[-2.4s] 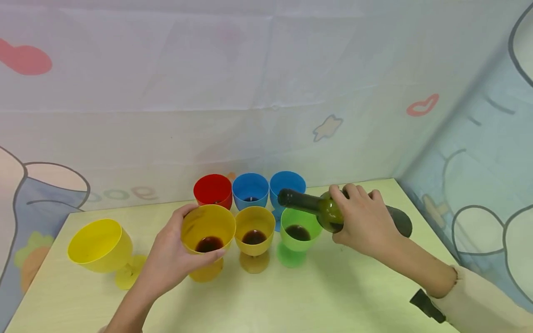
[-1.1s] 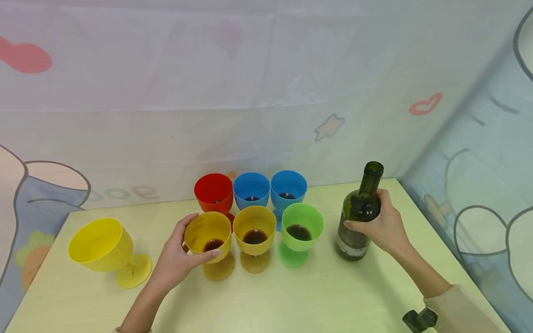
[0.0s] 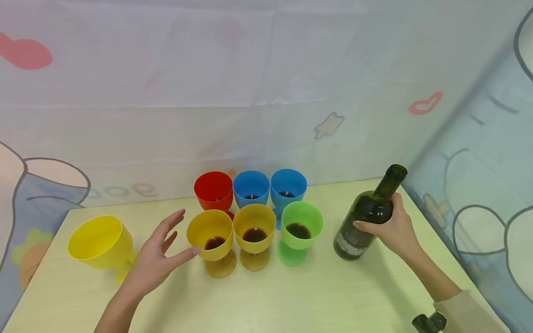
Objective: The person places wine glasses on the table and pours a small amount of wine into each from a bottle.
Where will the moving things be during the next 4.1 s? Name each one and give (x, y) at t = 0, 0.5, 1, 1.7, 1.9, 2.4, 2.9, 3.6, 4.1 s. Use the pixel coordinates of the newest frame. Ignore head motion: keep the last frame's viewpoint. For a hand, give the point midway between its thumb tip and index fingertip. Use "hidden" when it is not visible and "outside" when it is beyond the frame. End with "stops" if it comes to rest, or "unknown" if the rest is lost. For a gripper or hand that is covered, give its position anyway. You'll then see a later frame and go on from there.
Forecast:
bright yellow plastic goblet: (107, 250) (107, 250) (107, 250) (108, 250) (108, 250) (107, 249) (109, 252) (133, 253) (162, 259)
left hand: (196, 224) (151, 218) (101, 221) (102, 231) (100, 232) (102, 233) (107, 235) (133, 235) (164, 237)

